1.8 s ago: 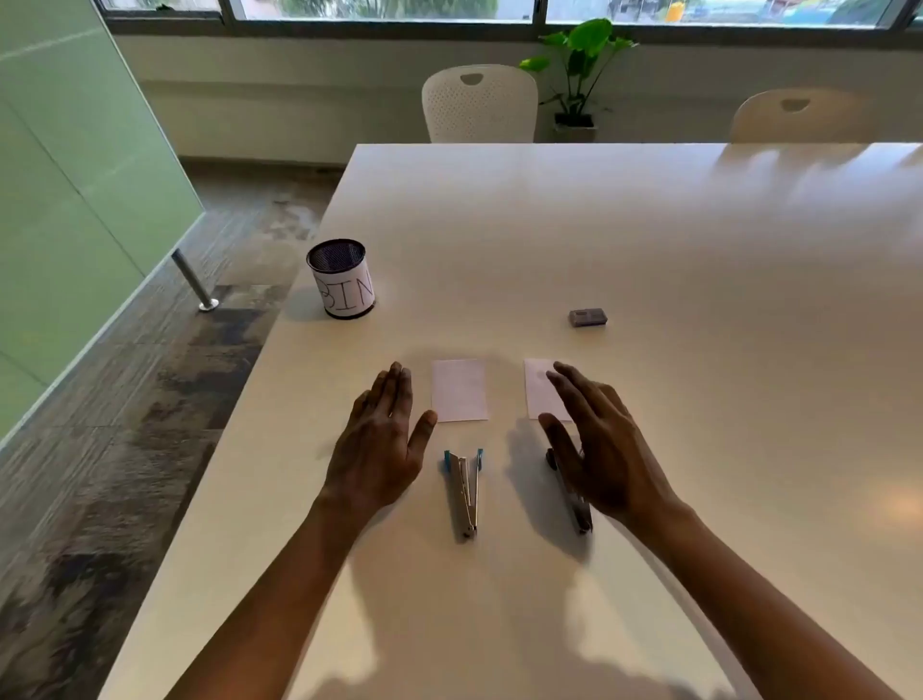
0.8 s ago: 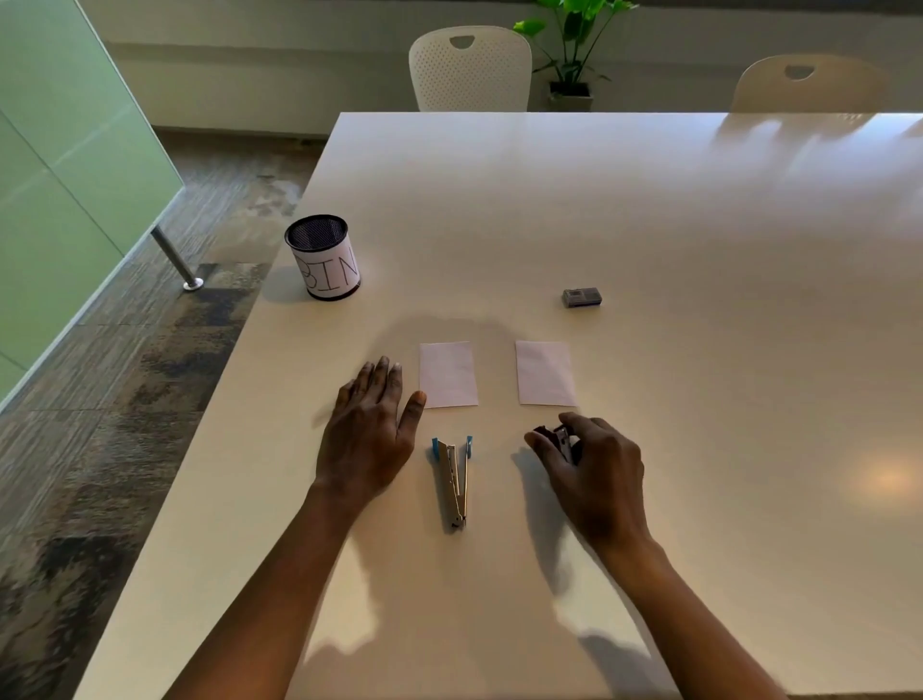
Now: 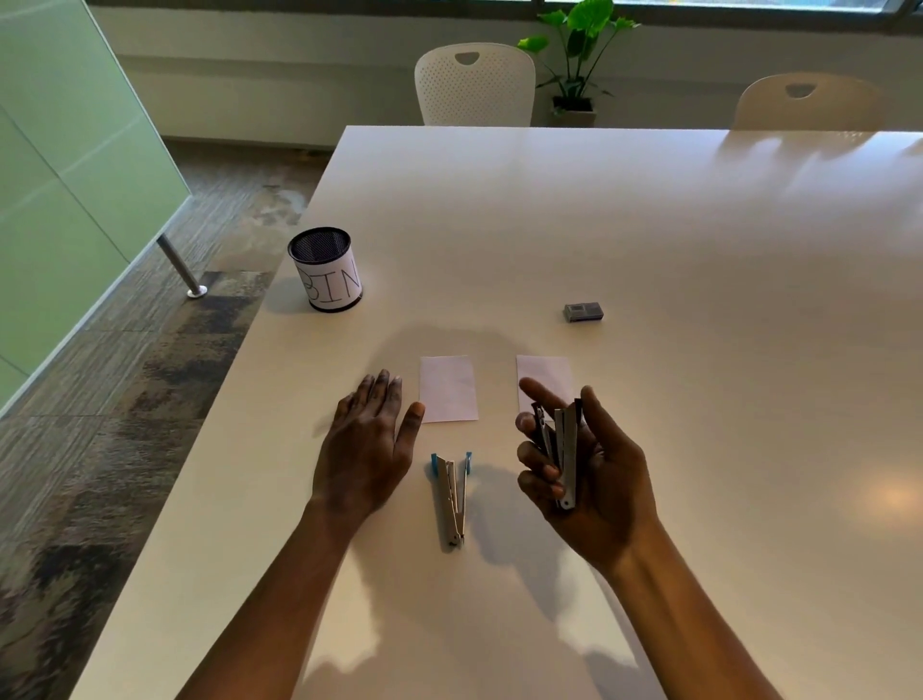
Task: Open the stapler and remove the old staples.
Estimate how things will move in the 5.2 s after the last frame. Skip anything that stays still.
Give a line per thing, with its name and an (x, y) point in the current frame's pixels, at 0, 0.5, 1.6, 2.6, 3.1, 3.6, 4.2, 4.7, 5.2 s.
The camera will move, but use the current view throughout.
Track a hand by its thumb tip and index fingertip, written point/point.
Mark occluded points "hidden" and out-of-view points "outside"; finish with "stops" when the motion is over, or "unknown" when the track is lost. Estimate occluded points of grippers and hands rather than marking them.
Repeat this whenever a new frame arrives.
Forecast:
black and silver stapler: (561, 453) (570, 458) (569, 472) (555, 488) (569, 505) (570, 517) (571, 482) (583, 482) (585, 506)
left hand: (414, 408)/(393, 380) (415, 408)/(393, 380) (414, 408)/(393, 380) (549, 477)/(548, 448) (570, 487)/(570, 456) (534, 460)/(542, 448) (481, 425)/(500, 405) (515, 425)/(539, 403) (527, 432)/(553, 414)
right hand: (574, 394)/(516, 388) (583, 384)/(537, 425) (582, 393)/(530, 436) (598, 425)/(533, 428) (575, 466)/(553, 452) (623, 458)/(604, 453) (602, 524)/(622, 505) (596, 441)/(580, 415) (555, 441)/(531, 423)

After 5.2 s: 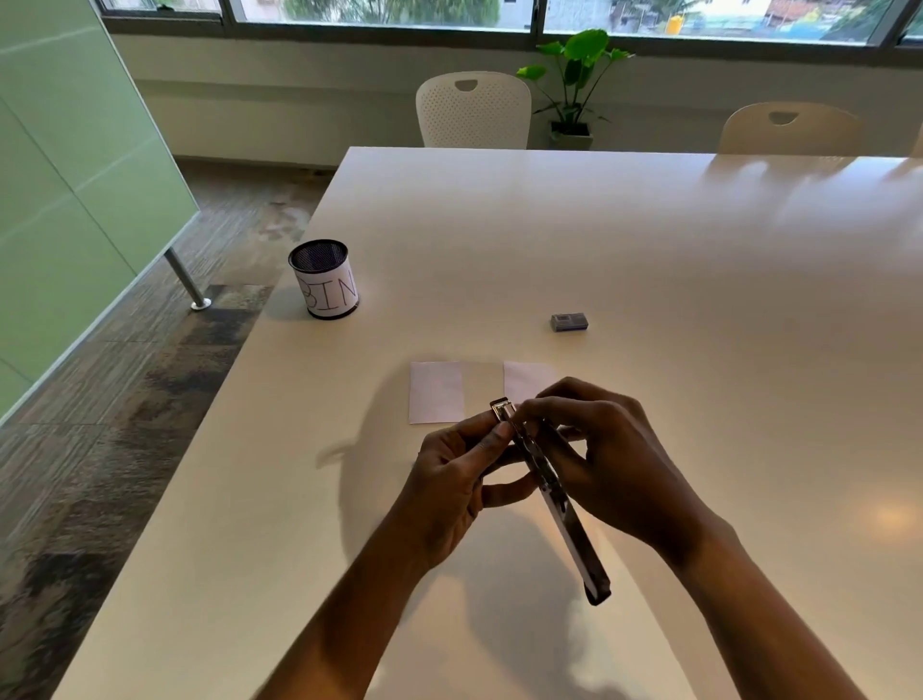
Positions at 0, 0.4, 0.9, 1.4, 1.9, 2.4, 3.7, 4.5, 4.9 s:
black and silver stapler: (549, 488) (548, 493) (537, 479) (540, 490) (539, 492) (545, 496) (545, 509) (545, 500) (545, 497)
right hand: (528, 433)/(507, 416) (535, 452)/(525, 430) (554, 458)/(531, 440) (555, 429)/(528, 397) (534, 446)/(501, 416) (536, 442)/(510, 412) (529, 458)/(518, 448) (543, 456)/(532, 445) (541, 451)/(522, 437)

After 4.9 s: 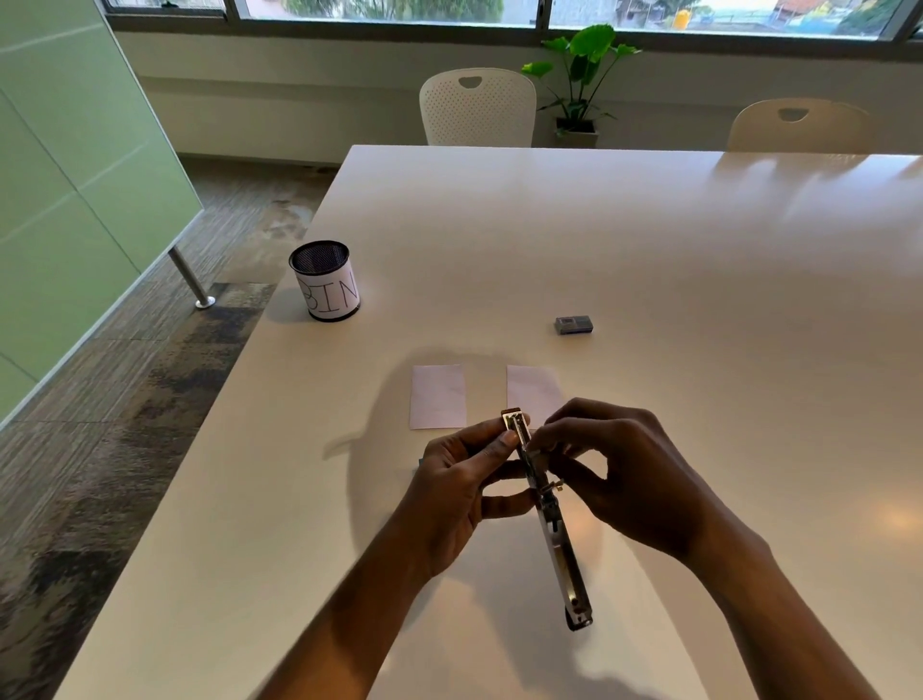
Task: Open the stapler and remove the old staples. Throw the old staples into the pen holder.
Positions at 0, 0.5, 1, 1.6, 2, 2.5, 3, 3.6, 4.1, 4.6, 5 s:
black and silver stapler: (548, 507) (559, 504) (562, 450) (554, 448) (549, 454) (547, 459) stops
small bunch of old staples: hidden hidden hidden hidden hidden (600, 422) (507, 275) (337, 221) (325, 242) hidden hidden
left hand: (511, 434)/(531, 417) (529, 419)/(548, 414) (580, 485)/(555, 429) (534, 450)/(543, 432) (532, 456)/(537, 438) (536, 455)/(527, 408) (388, 360)/(379, 348) (382, 358)/(370, 338) (381, 357)/(367, 335) (376, 353)/(368, 343) (462, 304)/(462, 302)
right hand: (544, 462)/(525, 447) (544, 413)/(531, 389) (612, 371)/(615, 356) (620, 439)/(619, 433) (613, 448)/(607, 440) (600, 428)/(596, 419) (515, 276)/(510, 268) (345, 229)/(340, 221) (334, 253)/(322, 248) (449, 242)/(449, 236) (572, 288)/(575, 281)

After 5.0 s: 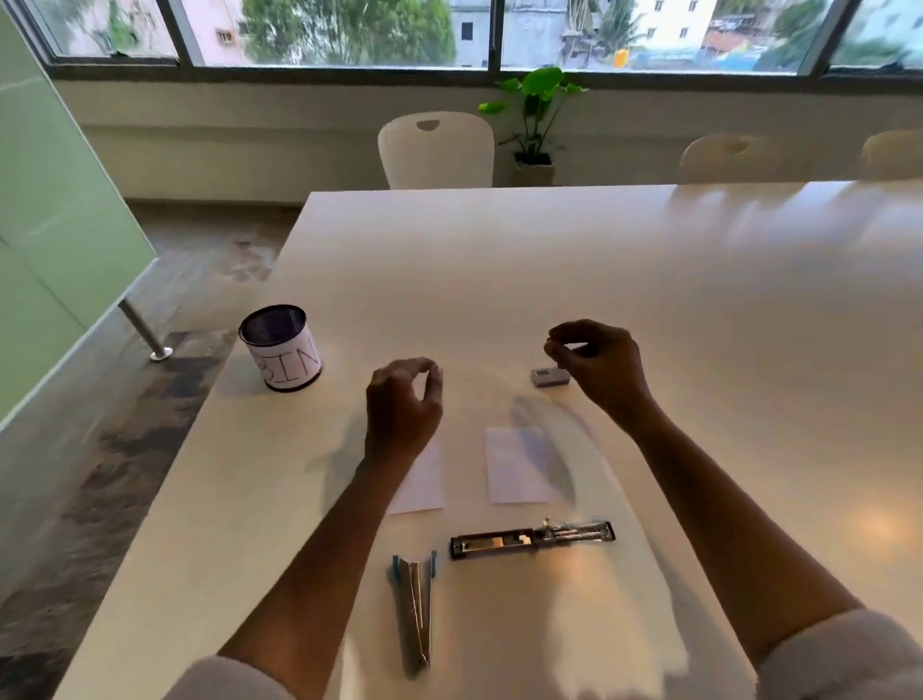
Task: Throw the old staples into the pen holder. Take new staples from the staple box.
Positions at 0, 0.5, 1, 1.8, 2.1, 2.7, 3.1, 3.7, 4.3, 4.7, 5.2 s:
short strip of new staples: hidden hidden hidden hidden hidden (592, 370) (583, 407) (582, 409) (582, 409) (582, 409) (583, 418)
left hand: (433, 371)/(433, 367) (541, 366)/(533, 373) (556, 370)/(542, 373) (548, 374)/(539, 372) (547, 374)/(539, 374) (548, 374)/(540, 374) (546, 371)/(539, 373) (543, 384)/(539, 373) (547, 380)/(538, 372) (546, 371)/(534, 361) (540, 408)/(533, 395)
right hand: (548, 347)/(550, 339) (575, 402)/(581, 380) (568, 384)/(568, 360) (586, 381)/(583, 378) (588, 378)/(586, 379) (597, 369)/(593, 371) (585, 409)/(582, 389) (597, 374)/(595, 371) (582, 374)/(579, 370) (586, 400)/(592, 392) (588, 418)/(587, 416)

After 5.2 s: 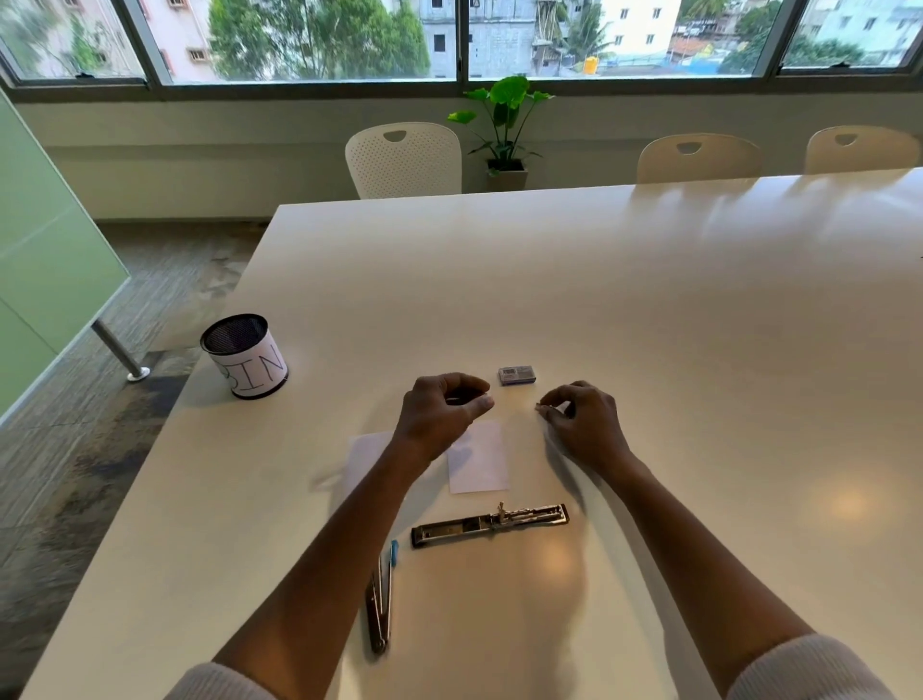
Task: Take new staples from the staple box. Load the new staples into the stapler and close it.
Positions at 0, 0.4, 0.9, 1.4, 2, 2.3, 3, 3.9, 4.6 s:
black and silver stapler: (489, 524) (489, 524) (500, 515) (504, 479) (520, 520) (515, 520) stops
short strip of new staples: (539, 408) (548, 440) (541, 473) (528, 419) (488, 410) (533, 393) (511, 449) (505, 460) (509, 462)
left hand: (491, 399)/(486, 388) (522, 536)/(502, 479) (518, 520)/(509, 505) (528, 480)/(519, 465) (521, 480)/(515, 445) (517, 486)/(506, 444) (514, 481)/(505, 443) (498, 476)/(507, 456) (501, 475)/(505, 450)
right hand: (542, 407)/(541, 406) (551, 446)/(551, 443) (544, 482)/(546, 474) (533, 430)/(534, 415) (501, 421)/(492, 404) (539, 406)/(537, 388) (517, 467)/(506, 451) (518, 472)/(499, 454) (523, 478)/(505, 460)

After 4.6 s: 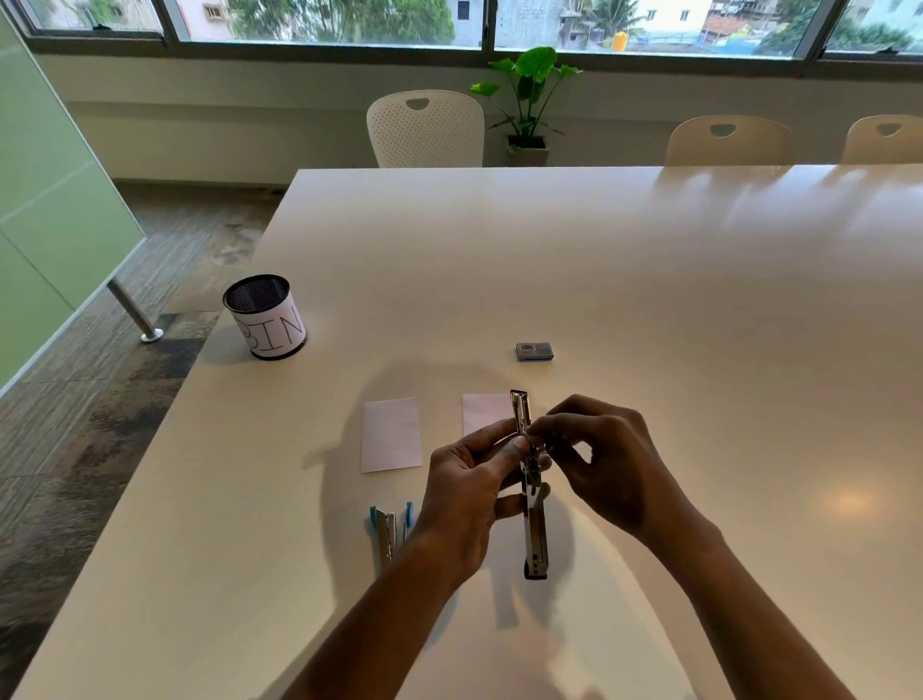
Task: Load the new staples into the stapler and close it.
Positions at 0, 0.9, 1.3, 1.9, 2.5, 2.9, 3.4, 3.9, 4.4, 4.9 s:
black and silver stapler: (529, 485) (536, 490) (539, 492) (530, 489) (535, 494) (532, 495) (508, 476) (520, 445) (527, 456) (526, 471)
left hand: (520, 444)/(525, 421) (523, 452)/(531, 425) (526, 454)/(536, 427) (522, 450)/(526, 426) (527, 458)/(531, 429) (524, 459)/(525, 429) (499, 446)/(493, 418) (508, 454)/(515, 439) (536, 488)/(528, 450) (532, 494)/(526, 460)
right hand: (543, 448)/(525, 430) (530, 444)/(535, 412) (535, 416)/(533, 393) (543, 444)/(531, 423) (530, 432)/(521, 412) (535, 426)/(539, 408) (519, 518)/(504, 482) (527, 448)/(514, 420) (533, 408)/(504, 415) (527, 421)/(503, 429)

